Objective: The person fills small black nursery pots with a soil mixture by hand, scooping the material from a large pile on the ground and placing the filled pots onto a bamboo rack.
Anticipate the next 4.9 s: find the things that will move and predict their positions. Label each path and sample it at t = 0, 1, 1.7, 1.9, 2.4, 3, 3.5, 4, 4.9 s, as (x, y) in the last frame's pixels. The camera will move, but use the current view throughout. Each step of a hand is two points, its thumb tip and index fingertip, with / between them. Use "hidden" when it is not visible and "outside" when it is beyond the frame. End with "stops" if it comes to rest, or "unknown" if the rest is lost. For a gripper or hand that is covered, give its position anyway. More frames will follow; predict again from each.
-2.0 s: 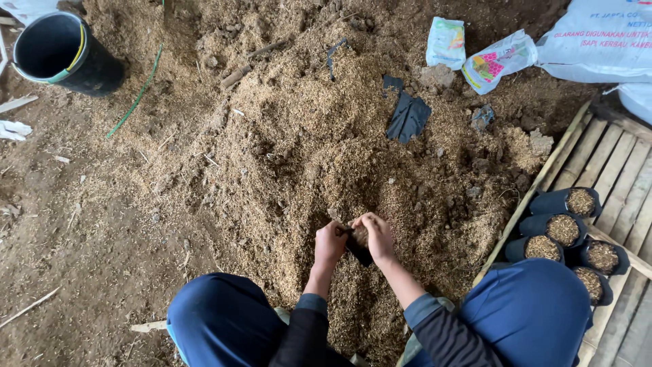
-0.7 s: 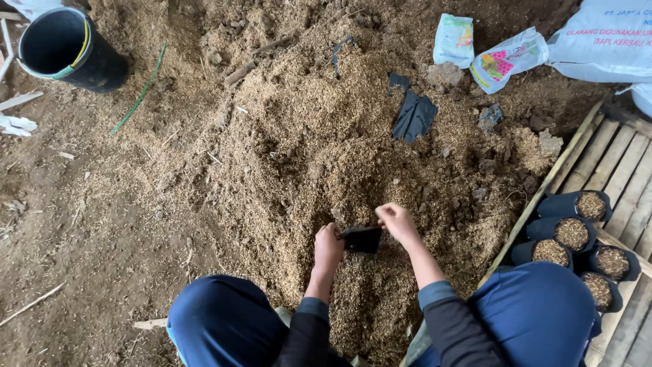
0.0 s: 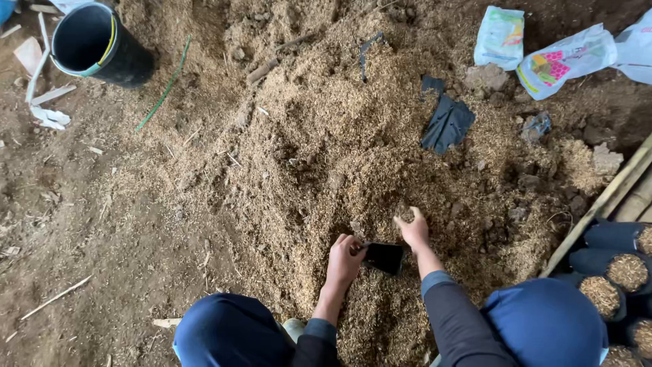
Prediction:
small black plastic nursery pot: (383, 257) (384, 266) stops
left hand: (367, 251)/(361, 247) (369, 258)/(363, 253) (369, 258)/(364, 253) (369, 258)/(364, 254) (369, 258)/(362, 254) (369, 258)/(362, 253) (368, 258)/(362, 251) (372, 270)/(356, 260) (367, 277)/(358, 265)
right hand: (395, 215)/(409, 207) (414, 221)/(405, 237) (389, 239)/(384, 240) (392, 239)/(382, 246) (406, 237)/(389, 267) (407, 238)/(389, 263) (385, 242)/(381, 245) (392, 260)/(388, 255) (390, 246)/(402, 219)

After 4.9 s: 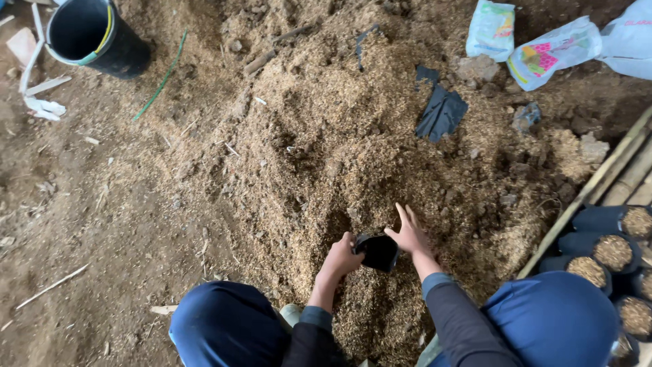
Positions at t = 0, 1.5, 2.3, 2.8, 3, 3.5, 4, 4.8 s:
left hand: (363, 257)/(355, 247) (361, 246)/(359, 241) stops
right hand: (386, 229)/(397, 203) (396, 215)/(389, 230) (429, 225)/(439, 212) (406, 213)/(412, 205) (426, 203)/(436, 190) (388, 236)/(394, 230) (414, 218)/(414, 216) (383, 231)/(372, 245)

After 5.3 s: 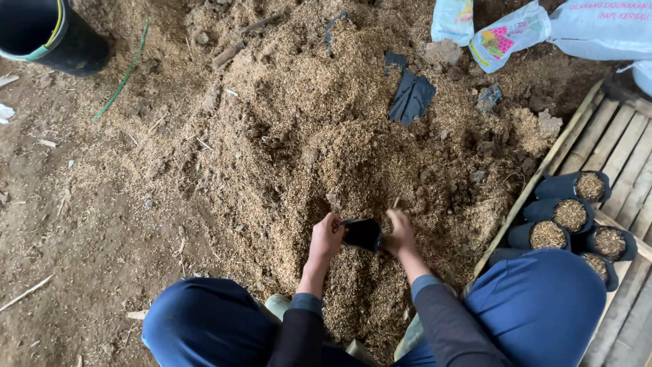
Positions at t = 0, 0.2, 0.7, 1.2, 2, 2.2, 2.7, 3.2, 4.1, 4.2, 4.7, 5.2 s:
right hand: (375, 228)/(384, 210) (371, 245)/(369, 233) (402, 200)/(398, 212) (387, 191)/(374, 209) (374, 236)/(376, 233) (369, 229)/(372, 224) (381, 226)/(379, 220) (368, 243)/(370, 257) (370, 205)/(366, 219) (365, 209)/(360, 222) (372, 237)/(372, 229) (376, 227)/(376, 222)

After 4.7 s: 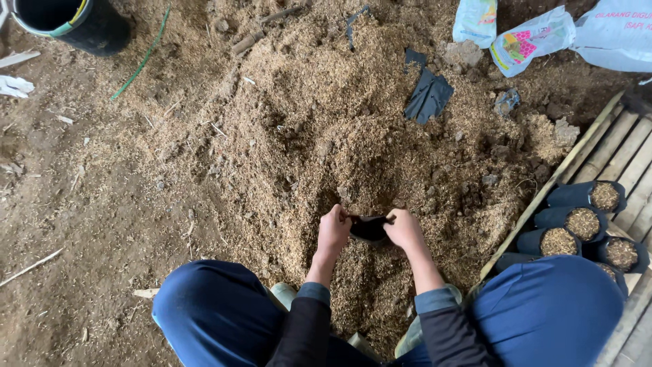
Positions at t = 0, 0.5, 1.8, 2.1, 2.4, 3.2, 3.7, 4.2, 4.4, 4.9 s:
left hand: (349, 222)/(347, 218) (350, 225)/(346, 219) (349, 218)/(345, 218) (357, 238)/(348, 241) (353, 235)/(348, 238) (354, 234)/(349, 237) (357, 227)/(353, 232) stops
right hand: (382, 231)/(383, 224) (386, 222)/(386, 217) (375, 225)/(381, 218) (375, 221)/(376, 217) (398, 218)/(399, 203) (389, 165)/(402, 144) (401, 169)/(407, 168) (419, 167)/(404, 185) (411, 176)/(390, 198) (376, 195)/(365, 208)

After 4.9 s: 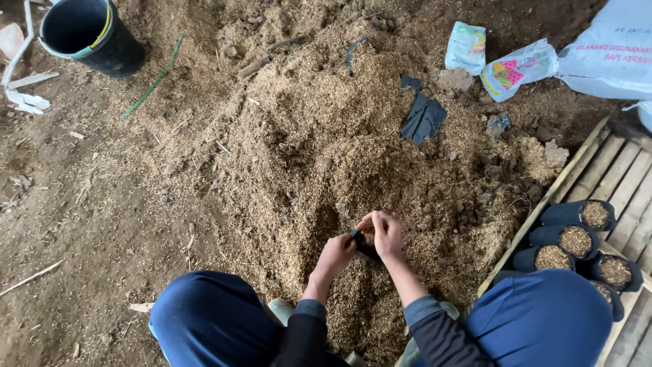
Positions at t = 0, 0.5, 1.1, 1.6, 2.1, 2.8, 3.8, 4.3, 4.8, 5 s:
left hand: (358, 244)/(354, 249) (359, 246)/(355, 252) (358, 241)/(354, 248) (357, 243)/(353, 250) (357, 242)/(353, 249) (355, 245)/(352, 250) (352, 252)/(349, 255) (359, 249)/(354, 230) (364, 229)/(358, 225) (367, 231)/(356, 227)
right hand: (373, 209)/(363, 222) (420, 175)/(427, 174) (383, 202)/(388, 191) (416, 189)/(414, 197) (405, 189)/(394, 205) (374, 218)/(368, 231) (383, 243)/(384, 243) (390, 198)/(391, 196) (373, 191)/(378, 183) (390, 182)/(392, 183)

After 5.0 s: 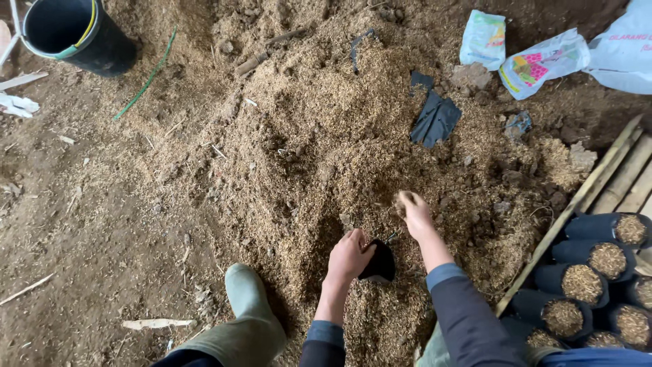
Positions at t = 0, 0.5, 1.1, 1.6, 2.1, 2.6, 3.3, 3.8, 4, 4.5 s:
left hand: (374, 250)/(362, 245) (375, 264)/(375, 262) (365, 258)/(356, 259) (363, 259)/(358, 262) (358, 258)/(353, 266) (365, 265)/(353, 268) (364, 265)/(357, 267) (368, 262)/(364, 265) stops
right hand: (400, 194)/(402, 194) (428, 211)/(422, 225) (399, 222)/(394, 246) (389, 232)/(386, 254) (410, 220)/(403, 234) (384, 222)/(390, 201) (429, 217)/(423, 221) (399, 224)/(387, 249) (384, 230)/(374, 253) (399, 231)/(402, 237)

